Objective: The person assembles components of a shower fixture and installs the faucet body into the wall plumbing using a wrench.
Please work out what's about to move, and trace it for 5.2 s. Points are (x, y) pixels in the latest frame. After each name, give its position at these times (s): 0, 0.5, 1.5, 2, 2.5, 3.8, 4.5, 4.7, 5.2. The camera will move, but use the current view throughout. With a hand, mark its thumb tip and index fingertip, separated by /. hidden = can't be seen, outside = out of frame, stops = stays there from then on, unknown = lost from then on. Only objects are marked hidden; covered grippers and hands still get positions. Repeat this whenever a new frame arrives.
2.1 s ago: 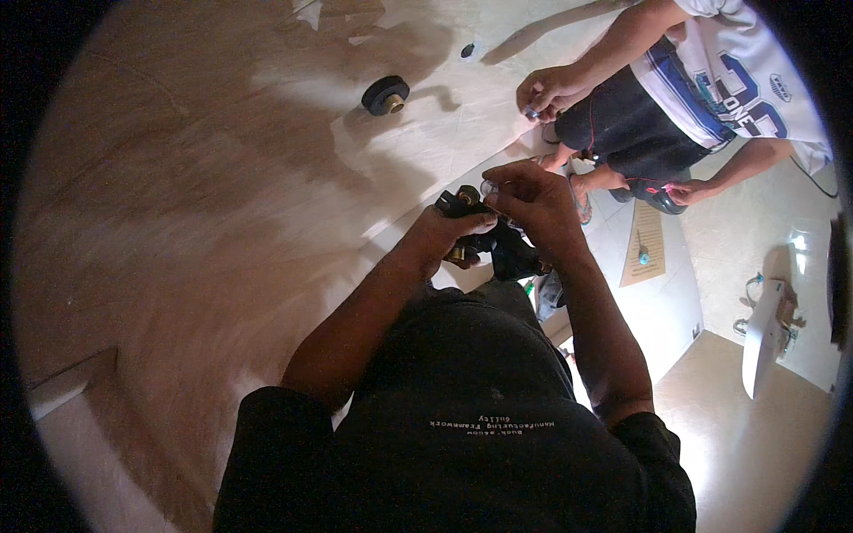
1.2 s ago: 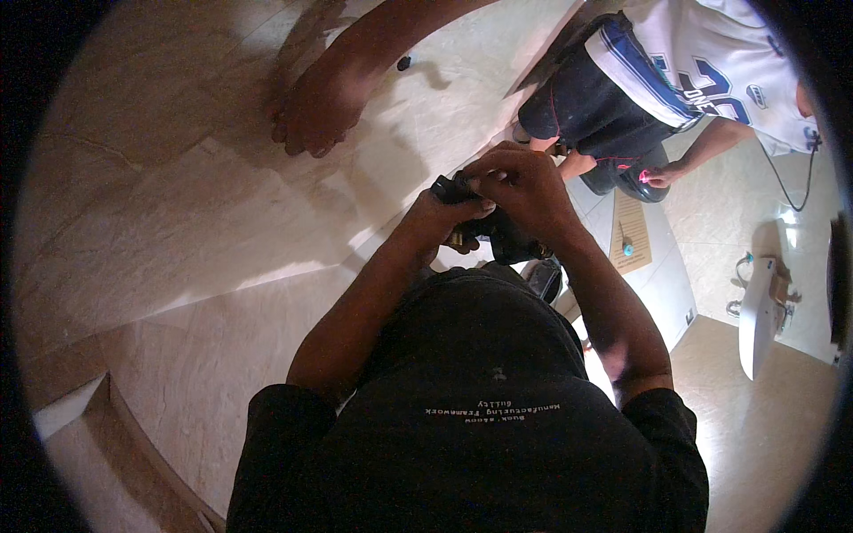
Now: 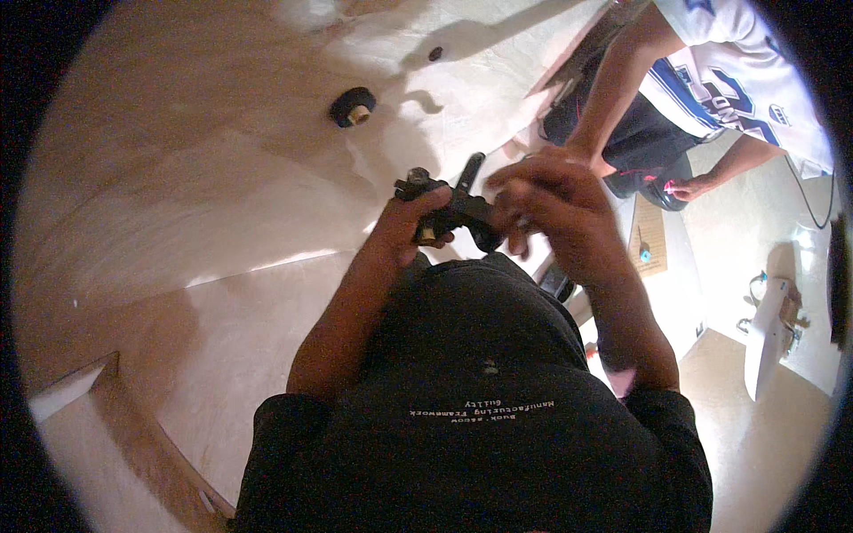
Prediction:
black shower faucet body: (453, 207) (455, 201) (467, 207) (469, 215) (469, 202) (552, 212) (452, 250) (461, 249) (488, 241)
black round flange with brass connector: (428, 232) (425, 229) (431, 235) (433, 242) (437, 237) (416, 183) (454, 167) (483, 153) (517, 152)
left hand: (445, 194)/(445, 198) (433, 184)/(438, 190) (444, 183)/(450, 193) (446, 192)/(452, 199) (444, 181)/(456, 190) (384, 165)/(423, 161) (431, 144)/(458, 144) (472, 136)/(488, 136) (512, 133)/(514, 136)
right hand: (511, 181)/(490, 185) (574, 214)/(564, 208) (548, 217)/(540, 209) (548, 225)/(538, 211) (523, 233)/(530, 186) (592, 241)/(597, 198) (504, 250)/(505, 192) (512, 241)/(498, 189) (531, 219)/(509, 178)

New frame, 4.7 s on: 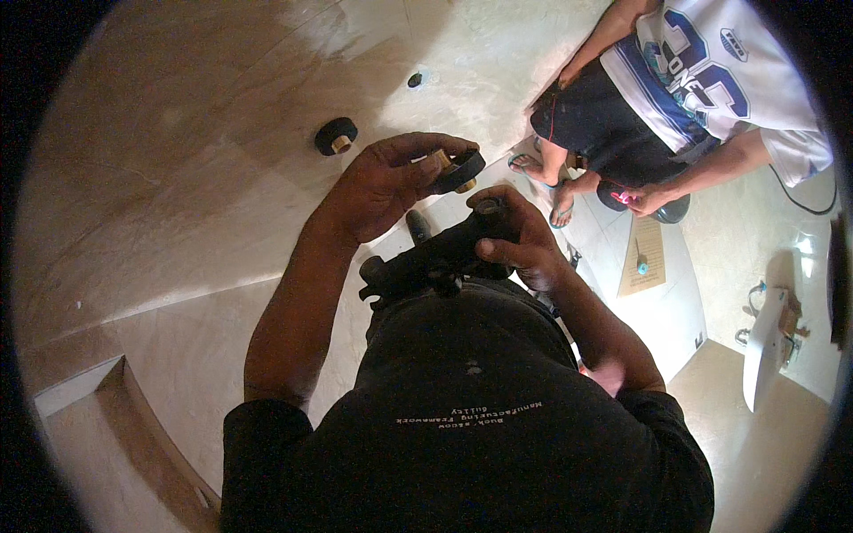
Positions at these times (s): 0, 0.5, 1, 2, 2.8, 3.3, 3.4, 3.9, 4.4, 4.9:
black shower faucet body: (437, 256) (462, 249) (454, 249) (452, 266) (460, 271) (459, 276) (457, 279) (460, 276) (456, 276) (461, 270)
black round flange with brass connector: (456, 171) (488, 168) (483, 170) (490, 193) (497, 193) (492, 196) (488, 196) (495, 194) (487, 193) (490, 187)
left hand: (443, 156)/(464, 154) (479, 152)/(488, 154) (480, 159)/(484, 156) (487, 172)/(504, 181) (482, 171)/(508, 179) (482, 190)/(501, 176) (476, 194)/(496, 176) (483, 193)/(504, 183) (473, 188)/(498, 174) (476, 178)/(498, 169)
right hand: (481, 249)/(474, 202) (500, 229)/(486, 192) (492, 219)/(480, 195) (500, 224)/(483, 203) (515, 217)/(495, 215) (508, 216)/(497, 215) (507, 216)/(496, 215) (504, 219)/(491, 214) (501, 214)/(488, 209) (504, 205)/(491, 208)

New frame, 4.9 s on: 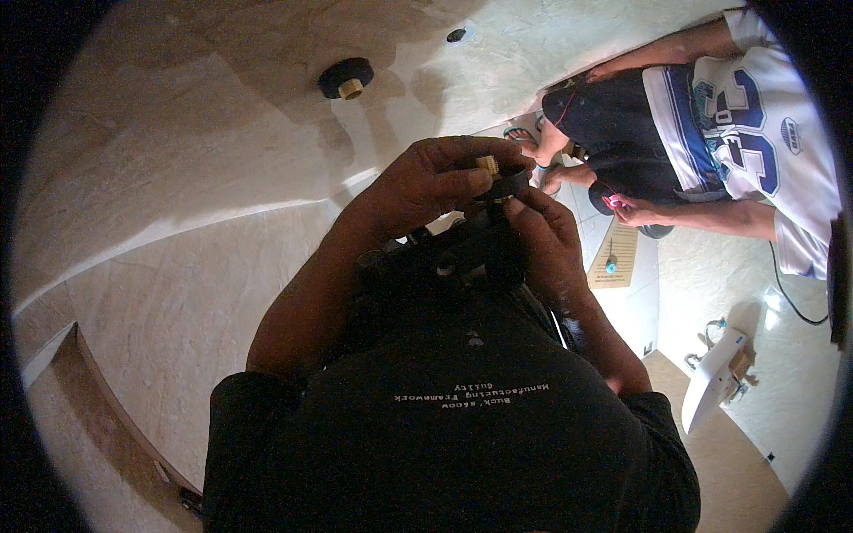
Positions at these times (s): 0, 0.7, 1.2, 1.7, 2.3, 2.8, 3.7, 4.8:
black shower faucet body: (446, 260) (447, 265) (444, 261) (442, 260) (438, 260) (481, 258) (495, 207) (518, 254)
black round flange with brass connector: (501, 183) (503, 192) (496, 190) (494, 193) (503, 198) (552, 198) (567, 157) (582, 212)
left hand: (492, 173)/(512, 161) (497, 190)/(514, 162) (491, 166)/(505, 176) (498, 172)/(511, 176) (515, 173)/(520, 191) (566, 173)/(560, 189) (580, 130)/(572, 149) (592, 195)/(585, 189)
right hand: (509, 204)/(492, 199) (523, 207)/(499, 201) (513, 208)/(491, 204) (511, 213)/(491, 206) (507, 226)/(487, 209) (556, 225)/(532, 212) (570, 182)/(551, 166) unknown

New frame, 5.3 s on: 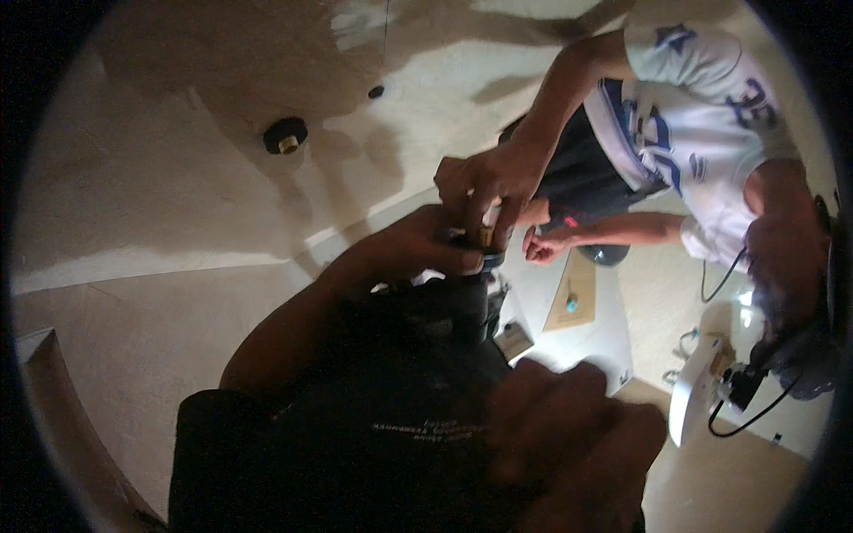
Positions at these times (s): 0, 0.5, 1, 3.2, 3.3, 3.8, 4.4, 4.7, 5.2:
black shower faucet body: (426, 301) (401, 288) (400, 280) (407, 262) stops
black round flange with brass connector: (482, 253) (461, 232) (464, 226) (473, 207) stops
left hand: (468, 253)/(477, 238) (459, 233)/(469, 220) (458, 206)/(472, 197) (449, 209)/(448, 212) (453, 207)/(447, 209) (450, 206)/(445, 214) (448, 204)/(441, 216) (450, 207)/(443, 211) (454, 210)/(445, 208)
right hand: (618, 324)/(602, 353) (469, 263)/(454, 249) (469, 248)/(451, 230) (480, 225)/(463, 214) (475, 226)/(457, 220) (487, 218)/(461, 214) (481, 219)/(459, 212) (485, 215)/(458, 217) (488, 216)/(460, 212)

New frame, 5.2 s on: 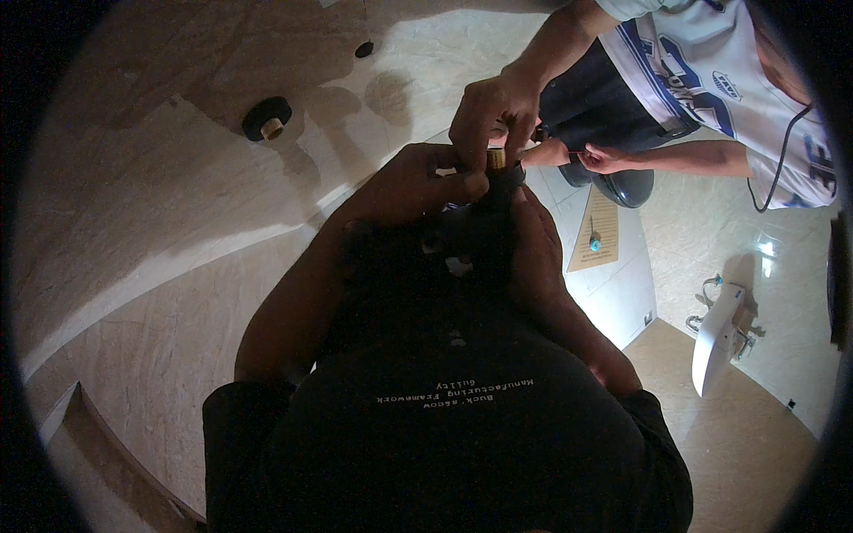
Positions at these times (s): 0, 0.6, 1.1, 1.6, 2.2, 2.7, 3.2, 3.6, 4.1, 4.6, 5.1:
black shower faucet body: (433, 240) (437, 238) (430, 234) (424, 228) (376, 176) (339, 110) (346, 101) (352, 110) (376, 91) (378, 81) (385, 57)
black round flange with brass connector: (501, 176) (506, 179) (497, 172) (488, 160) (431, 107) (376, 52) (383, 42) (394, 52) (400, 26) (400, 22) (422, 1)
left hand: (486, 184)/(473, 177) (491, 184)/(468, 189) (476, 186)/(469, 176) (402, 153)/(416, 137) (287, 176)/(322, 166) (278, 122)/(299, 122) (296, 111)/(314, 112) (270, 98)/(318, 107) (363, 22)/(385, 40) (386, 4)/(402, 23) outside/(421, 1)
right hand: (524, 188)/(490, 181) (506, 201)/(488, 182) (498, 194)/(477, 181) (490, 190)/(472, 177) (436, 124)/(427, 134) (382, 63)/(377, 76) (385, 56)/(383, 66) (397, 66)/(392, 76) (410, 35)/(401, 51) (406, 37)/(405, 47) (426, 16)/(424, 29)

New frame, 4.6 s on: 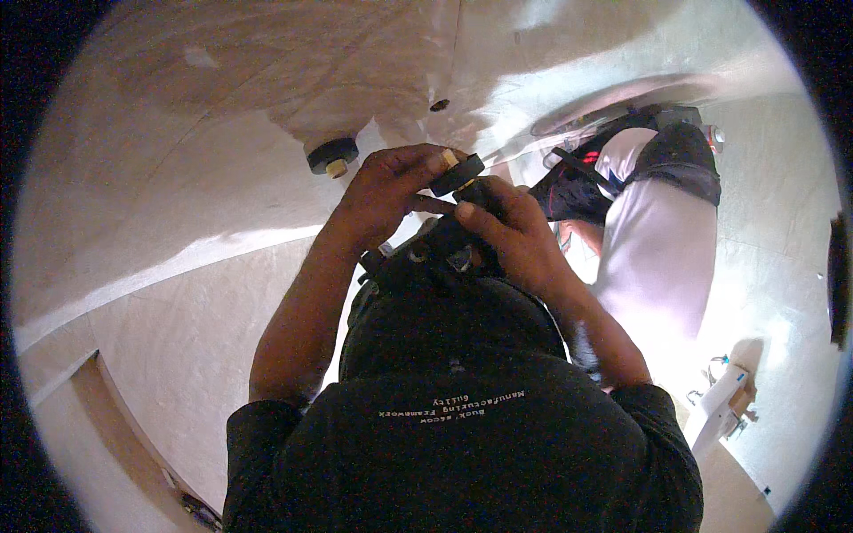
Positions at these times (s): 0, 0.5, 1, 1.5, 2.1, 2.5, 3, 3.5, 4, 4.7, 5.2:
black shower faucet body: (429, 248) (437, 274) (410, 250) (386, 229) (364, 301) (393, 334) (404, 332) (407, 360) (400, 296) (415, 311) (437, 338)
black round flange with brass connector: (457, 173) (482, 195) (459, 174) (427, 162) hidden hidden hidden (485, 311) (474, 241) (486, 289) (504, 333)
left hand: (445, 155)/(460, 163) (467, 172)/(481, 178) (303, 259)/(297, 230) (313, 250)/(338, 247) (301, 317)/(311, 293) (307, 326)/(324, 310) (348, 362)/(354, 334) (357, 383)/(346, 341) (353, 316)/(344, 295) (304, 258)/(322, 248) (337, 247)/(341, 251)
right hand: (460, 209)/(459, 198) (480, 244)/(478, 223) (463, 205)/(454, 206) (437, 183)/(432, 195) (412, 245)/(418, 240) (474, 235)/(448, 240) (466, 286)/(456, 268) (469, 348)/(465, 299) (462, 277)/(462, 234) (468, 321)/(475, 282) (484, 354)/(495, 322)

